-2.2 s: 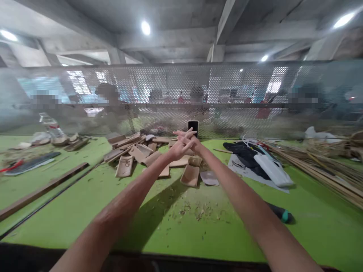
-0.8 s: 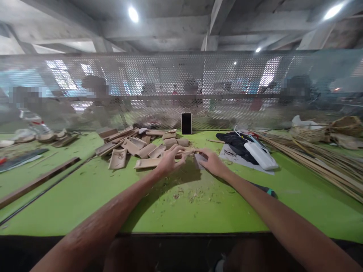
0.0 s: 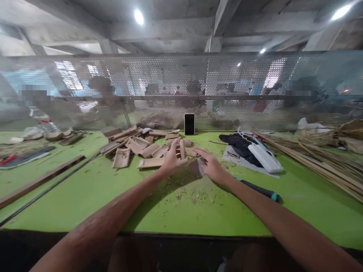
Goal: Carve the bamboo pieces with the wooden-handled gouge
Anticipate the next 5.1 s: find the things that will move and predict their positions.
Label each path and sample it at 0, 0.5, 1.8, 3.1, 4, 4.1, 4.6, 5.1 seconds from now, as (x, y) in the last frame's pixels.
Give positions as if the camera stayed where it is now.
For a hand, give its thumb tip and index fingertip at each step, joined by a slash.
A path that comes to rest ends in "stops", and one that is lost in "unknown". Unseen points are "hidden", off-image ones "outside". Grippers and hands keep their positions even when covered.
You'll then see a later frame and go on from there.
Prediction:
curved bamboo piece: (181, 150) (180, 151) (176, 156) (182, 153) (183, 160) stops
slim wooden-handled gouge: (217, 143) (217, 143) (217, 143) (215, 139) (199, 156) (197, 157) (198, 157) (200, 155)
left hand: (189, 158)/(182, 138) (187, 154)/(182, 141) (180, 151)/(182, 146) (178, 151)/(181, 140) (187, 166)/(188, 156) (187, 167)/(188, 157) (188, 170)/(190, 154) (188, 170)/(190, 155)
right hand: (202, 164)/(191, 149) (210, 160)/(203, 151) (236, 150)/(229, 145) (216, 139)/(215, 139) (203, 151)/(204, 156) (202, 152)/(203, 159) (203, 152)/(205, 158) (206, 149)/(210, 158)

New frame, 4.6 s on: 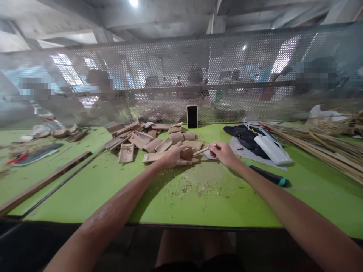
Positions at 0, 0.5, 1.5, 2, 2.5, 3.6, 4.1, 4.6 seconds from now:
curved bamboo piece: (187, 155) (187, 156) (188, 156) (189, 156) (182, 148) (183, 151) stops
slim wooden-handled gouge: (203, 150) (206, 148) (203, 151) (214, 146) (201, 146) (202, 150) (202, 149) (205, 145)
left hand: (192, 162)/(194, 147) (193, 163)/(194, 148) (194, 163)/(193, 149) (191, 151)/(188, 151) (182, 143)/(181, 140) (189, 142)/(190, 146) (189, 143)/(189, 149) (190, 144)/(190, 150)
right hand: (207, 145)/(209, 150) (211, 142)/(215, 151) (207, 145)/(210, 152) (217, 136)/(217, 141) (210, 147)/(207, 144) (209, 148)/(207, 147) (211, 142)/(208, 145) (212, 146)/(211, 141)

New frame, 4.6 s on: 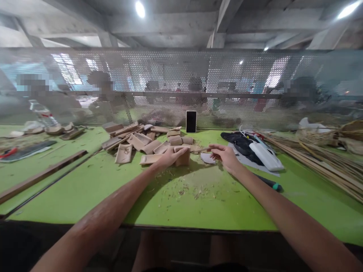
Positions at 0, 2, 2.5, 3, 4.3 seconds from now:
slim wooden-handled gouge: (202, 150) (196, 162) (200, 155) (203, 154) (200, 154)
right hand: (210, 151)/(208, 146) (202, 162)/(200, 161) (204, 156)/(203, 158) (208, 151)/(206, 154) (206, 153)/(207, 158)

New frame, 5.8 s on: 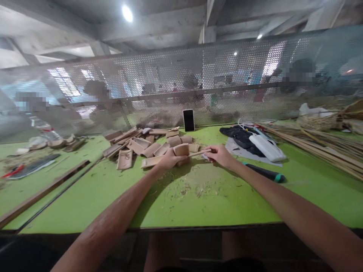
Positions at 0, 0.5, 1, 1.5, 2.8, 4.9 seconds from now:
left hand: (190, 157)/(186, 155) (190, 155)/(187, 153) (188, 149)/(189, 145) (189, 149)/(190, 147) (184, 147)/(186, 147) (183, 146)/(184, 147)
right hand: (204, 154)/(203, 154) (204, 149)/(204, 152) (207, 143)/(210, 151) (209, 141)/(210, 148) (205, 148)/(205, 153) (201, 151)/(205, 159)

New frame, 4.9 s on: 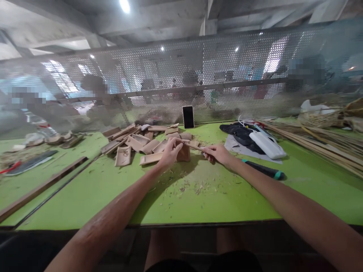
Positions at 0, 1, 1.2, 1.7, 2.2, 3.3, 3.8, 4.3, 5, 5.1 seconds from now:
slim wooden-handled gouge: (196, 148) (195, 148) (195, 149) (199, 145) (202, 148) (202, 141) (202, 143) stops
left hand: (182, 143)/(183, 144) (182, 144)/(182, 145) (181, 144)/(182, 145) (182, 147)/(181, 139) (182, 144)/(181, 142) (184, 144)/(182, 142) (187, 144)/(186, 141) (195, 161)/(188, 150) (192, 156)/(188, 149) (190, 154)/(185, 148)
right hand: (201, 148)/(205, 156) (200, 149)/(204, 157) (199, 153)/(200, 155) (207, 143)/(208, 148) (209, 144)/(208, 144) (212, 142)/(210, 139) (209, 141)/(207, 142) (204, 145)/(204, 148) (206, 149)/(202, 151) (206, 147)/(203, 149)

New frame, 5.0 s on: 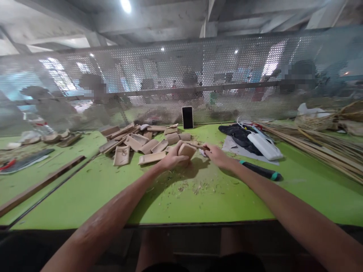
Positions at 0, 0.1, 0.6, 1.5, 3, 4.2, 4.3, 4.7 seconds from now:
slim wooden-handled gouge: (198, 147) (200, 147) (201, 137) (202, 139) (200, 144) (201, 153) (203, 142) (198, 148)

